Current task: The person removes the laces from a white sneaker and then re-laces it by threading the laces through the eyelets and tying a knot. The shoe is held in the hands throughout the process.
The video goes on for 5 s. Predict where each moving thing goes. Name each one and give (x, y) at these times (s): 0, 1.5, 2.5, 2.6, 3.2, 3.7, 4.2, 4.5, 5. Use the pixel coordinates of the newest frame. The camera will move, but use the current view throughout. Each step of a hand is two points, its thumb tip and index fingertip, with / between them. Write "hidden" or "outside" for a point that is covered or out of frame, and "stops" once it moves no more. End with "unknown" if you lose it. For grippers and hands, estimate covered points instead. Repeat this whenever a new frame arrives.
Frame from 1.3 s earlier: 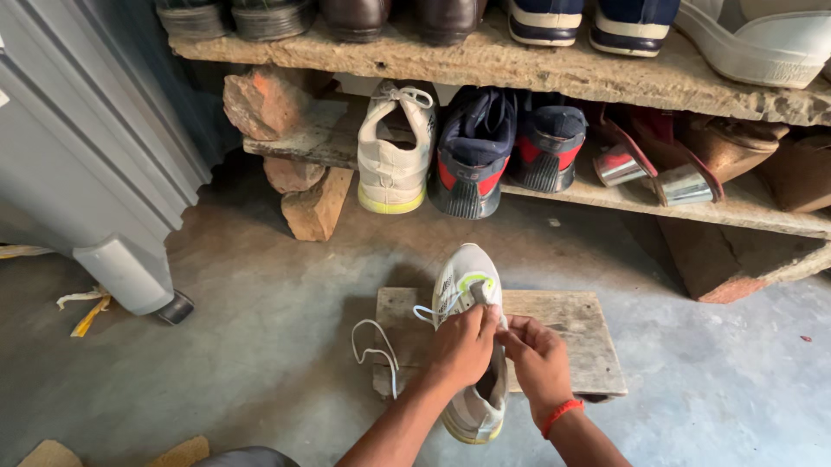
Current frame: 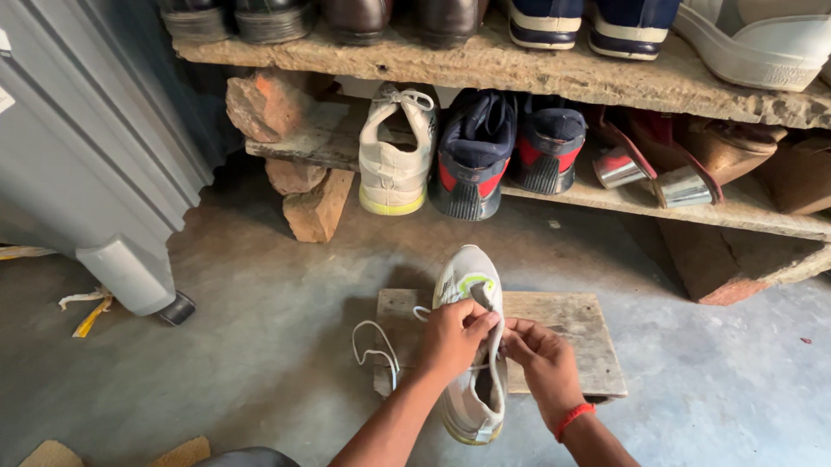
white sneaker with neon trim: (475, 344) (485, 350) (478, 346) (477, 344) (479, 343) (485, 341) (478, 326) stops
white shoelace: (384, 348) (554, 309) (454, 303) (450, 305) (440, 319) (448, 275) (446, 280) (463, 261) (459, 261)
left hand: (497, 317)/(487, 323) (471, 329)/(461, 297) (442, 314)/(442, 301) (446, 318)/(435, 301) (422, 329)/(412, 323) (434, 275)/(429, 277) (458, 283)/(459, 282) (423, 277)/(416, 280) (331, 245)/(341, 245)
right hand: (507, 332)/(496, 325) (698, 263)/(691, 255) (496, 340)/(505, 314) (494, 344)/(503, 324) (517, 345)/(527, 339) (515, 357)/(526, 342) (475, 292)/(469, 273) (527, 262)/(527, 265) (575, 276)/(568, 278)

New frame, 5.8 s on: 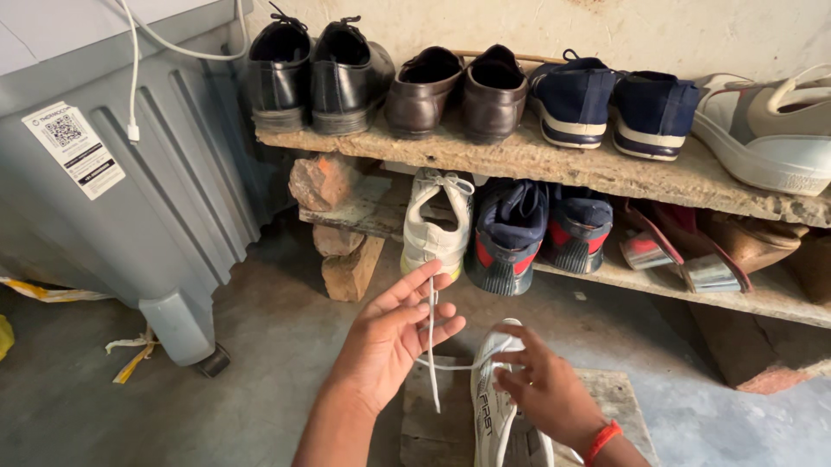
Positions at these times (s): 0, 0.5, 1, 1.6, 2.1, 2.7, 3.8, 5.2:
white sneaker with neon trim: (499, 407) (499, 407) (499, 407) (499, 407) (527, 356) (522, 361) (529, 369) (526, 421)
white shoelace: (439, 363) (449, 363) (450, 320) (431, 347) (435, 351) (434, 351) (429, 353) (434, 375)
left hand: (423, 309)/(438, 264) (444, 311)/(443, 265) (373, 282)/(374, 257) (500, 365)/(497, 364) (541, 391)/(520, 361) (543, 389)/(525, 362) (522, 362)/(516, 360) (513, 407)/(502, 398)
right hand: (501, 372)/(497, 331) (453, 413)/(439, 398) (572, 359)/(561, 360) (555, 364)/(549, 362) (544, 368)/(544, 365) (539, 369)/(545, 369) (539, 368)/(535, 369) (538, 395)/(535, 377)

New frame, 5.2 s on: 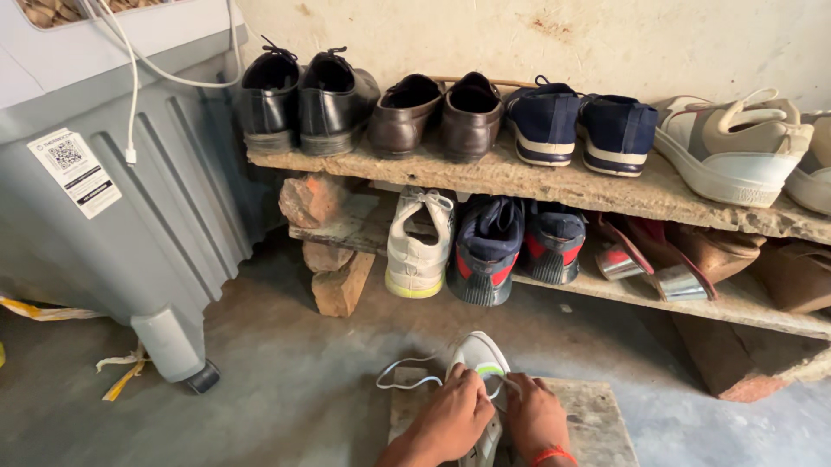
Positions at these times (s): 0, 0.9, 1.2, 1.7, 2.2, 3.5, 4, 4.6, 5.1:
white sneaker with neon trim: (491, 405) (492, 406) (497, 407) (502, 409) (505, 413) stops
white shoelace: (415, 374) (455, 385) (451, 390) (438, 357) (446, 340) (451, 334) (415, 328) (349, 335) (320, 336)
left hand: (485, 398)/(476, 390) (424, 405)/(419, 411) (402, 398)/(403, 421) (337, 347)/(333, 368) (348, 327)/(360, 334) (366, 309)/(381, 323) (304, 301)/(320, 316) (182, 313)/(199, 328) (125, 330)/(142, 344)
right hand: (514, 390)/(512, 374) (534, 390)/(529, 372) stops

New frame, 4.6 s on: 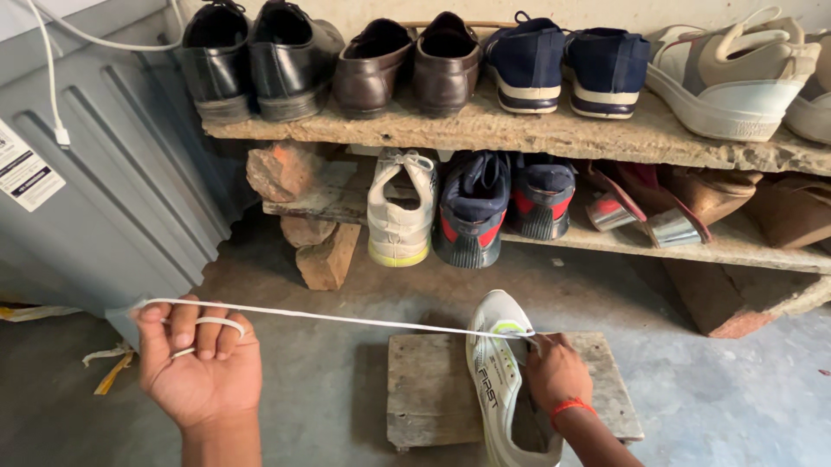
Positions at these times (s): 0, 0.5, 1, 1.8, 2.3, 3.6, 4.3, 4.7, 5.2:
white sneaker with neon trim: (505, 381) (506, 383) (505, 382) (499, 379) (499, 370) (493, 358) (495, 354) stops
white shoelace: (335, 318) (305, 320) (311, 317) (417, 377) (415, 336) (420, 328) (430, 334) (432, 332) (496, 351)
left hand: (139, 310)/(160, 326) (78, 333)/(98, 347) (89, 315)/(109, 331) (379, 306)/(390, 306) (487, 392)/(472, 375) (466, 349)/(452, 354) (475, 383)/(466, 375) (467, 389)/(457, 381) (498, 348)/(499, 363)
right hand: (535, 352)/(533, 336) (535, 350)/(532, 332) (535, 351)/(530, 333) (519, 356)/(514, 338) (517, 353)/(516, 330) (516, 385)/(512, 345) (512, 380)/(511, 355) (505, 389)/(501, 367) (504, 387)/(503, 365)

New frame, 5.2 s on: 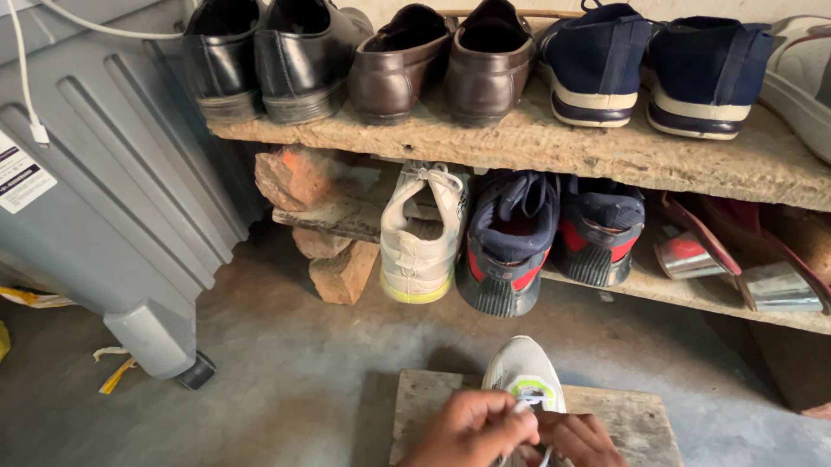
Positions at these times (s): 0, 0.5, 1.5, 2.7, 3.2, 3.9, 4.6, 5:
white shoelace: (526, 410) (521, 372) (512, 443) (539, 410) (537, 403) stops
left hand: (526, 419)/(526, 437) (470, 361)/(486, 384) (475, 362)/(485, 387) (467, 380)/(486, 376) (542, 460)/(515, 396) (497, 433)/(497, 393) (496, 430)/(497, 402) (498, 434)/(501, 404)
right hand: (533, 449)/(535, 421) (624, 409)/(625, 380) (556, 425)/(561, 419) (518, 441)/(527, 428) (539, 417)/(550, 405) (522, 425)/(533, 409) (522, 417)/(533, 408) (522, 416)/(533, 409)

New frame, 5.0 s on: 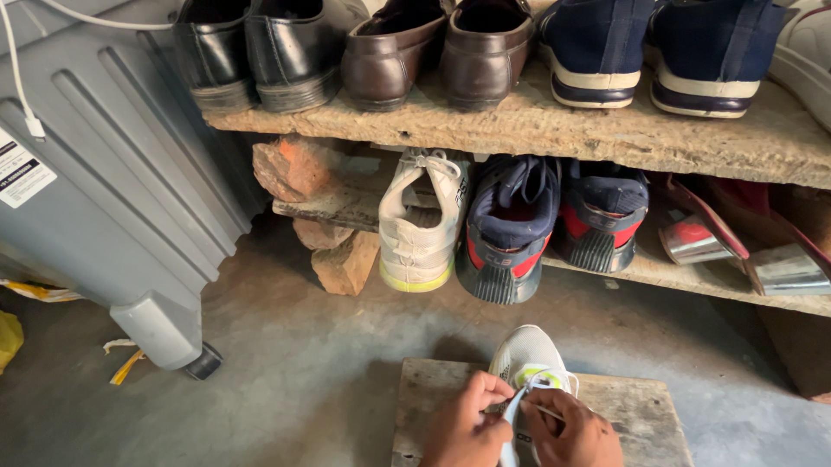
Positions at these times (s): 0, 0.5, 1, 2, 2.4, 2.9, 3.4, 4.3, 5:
white shoelace: (539, 390) (531, 392) (515, 398) (434, 357) (406, 352) (375, 354) (350, 360) (496, 401) (480, 374)
left hand: (500, 423)/(502, 393) (496, 407)/(491, 395) (479, 390)/(467, 387) (338, 310)/(338, 306) (274, 302)/(278, 299) (203, 309)/(204, 302) (145, 323)/(134, 314) (476, 372)/(474, 372) (436, 338)/(440, 337)
right hand: (524, 405)/(536, 397) (514, 415)/(521, 396) (519, 424)/(523, 393) (526, 419)/(548, 376) (527, 421)/(556, 367) (529, 421)/(562, 367) (529, 419)/(565, 367) (533, 420)/(545, 383) (535, 420)/(549, 379)

